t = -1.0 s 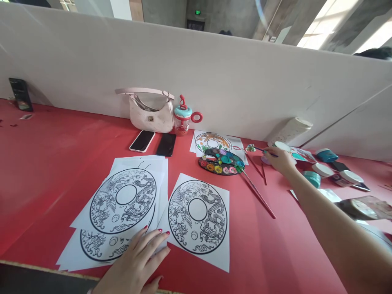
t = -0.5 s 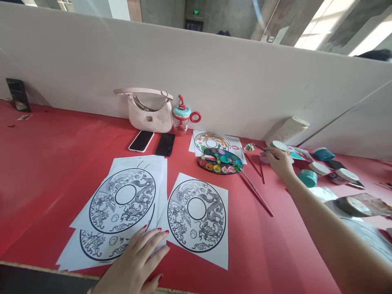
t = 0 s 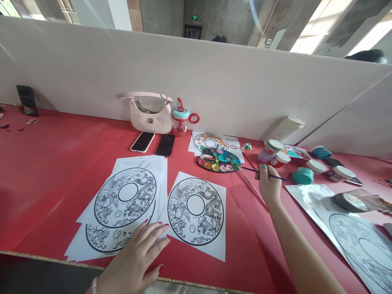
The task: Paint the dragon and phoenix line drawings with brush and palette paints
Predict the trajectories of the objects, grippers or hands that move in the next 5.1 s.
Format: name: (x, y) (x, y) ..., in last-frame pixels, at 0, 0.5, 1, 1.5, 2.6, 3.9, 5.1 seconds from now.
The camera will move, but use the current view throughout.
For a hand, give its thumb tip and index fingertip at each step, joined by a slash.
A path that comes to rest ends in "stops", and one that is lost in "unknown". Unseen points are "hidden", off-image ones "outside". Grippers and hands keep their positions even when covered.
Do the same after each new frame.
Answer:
blue-handled paintbrush: (262, 173) (255, 166) (255, 168) (258, 175) (241, 230) (237, 234) (223, 239)
single dragon and phoenix line drawing sheet: (195, 210) (195, 210) (195, 210) (195, 210) (205, 222) (203, 234) (203, 233)
left hand: (157, 259)/(170, 241) (157, 259)/(170, 241) (156, 258)/(169, 241) (155, 260)/(169, 244) (198, 289)/(208, 278) (189, 259)/(197, 244) (202, 263)/(198, 244)
right hand: (261, 165)/(257, 174) (252, 158)/(254, 169) (252, 159)/(254, 170) (255, 169)/(248, 173) (228, 238)/(232, 227) (226, 228)/(227, 236) (215, 225)/(214, 236)

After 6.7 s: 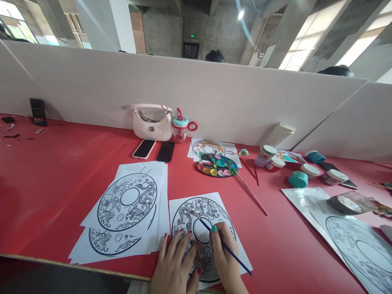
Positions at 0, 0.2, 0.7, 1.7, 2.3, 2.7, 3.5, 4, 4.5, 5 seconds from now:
blue-handled paintbrush: (221, 242) (222, 242) (223, 243) (222, 244) (223, 245) (221, 245) (223, 246) (221, 245) (224, 247) (225, 249)

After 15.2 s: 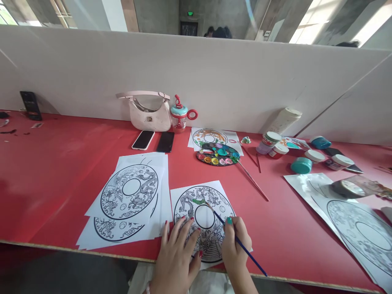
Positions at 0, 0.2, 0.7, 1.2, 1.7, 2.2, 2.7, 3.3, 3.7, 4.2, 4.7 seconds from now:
blue-handled paintbrush: (235, 238) (234, 237) (235, 238) (238, 237) (245, 210) (243, 212) stops
right hand: (227, 219)/(226, 232) (227, 219)/(227, 232) (229, 220)/(229, 234) (231, 220)/(230, 234) (231, 200)/(231, 211) (233, 198)/(233, 211) (231, 198)/(232, 212) stops

